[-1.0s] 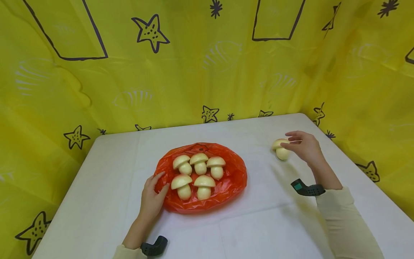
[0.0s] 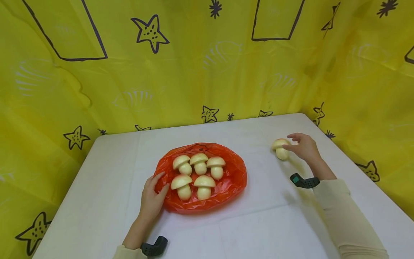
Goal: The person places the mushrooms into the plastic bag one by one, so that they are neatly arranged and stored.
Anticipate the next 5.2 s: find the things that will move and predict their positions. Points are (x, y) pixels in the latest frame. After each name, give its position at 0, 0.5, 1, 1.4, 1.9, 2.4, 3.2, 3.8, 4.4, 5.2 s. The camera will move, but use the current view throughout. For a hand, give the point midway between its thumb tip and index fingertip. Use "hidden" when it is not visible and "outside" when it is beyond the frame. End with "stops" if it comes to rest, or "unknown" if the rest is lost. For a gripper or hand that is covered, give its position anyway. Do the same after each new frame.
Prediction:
cream toy mushroom: (281, 149) (281, 149) (280, 149) (281, 149) (279, 152) (276, 156) (267, 157) (256, 155) (245, 156) (226, 169)
right hand: (289, 142) (282, 143) (279, 144) (278, 145) (276, 147) (272, 150) (263, 151) (252, 151) (241, 151) (221, 165)

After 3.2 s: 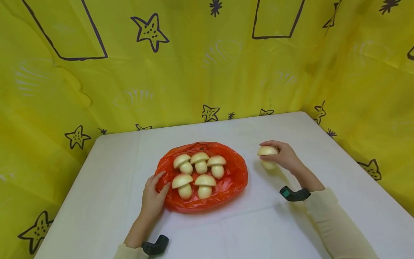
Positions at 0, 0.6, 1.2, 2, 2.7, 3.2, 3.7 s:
cream toy mushroom: (268, 156) (257, 155) (245, 155) (227, 168) (220, 175) (219, 180) hidden
right hand: (264, 150) (253, 150) (242, 150) (222, 165) (217, 173) (217, 177) unknown

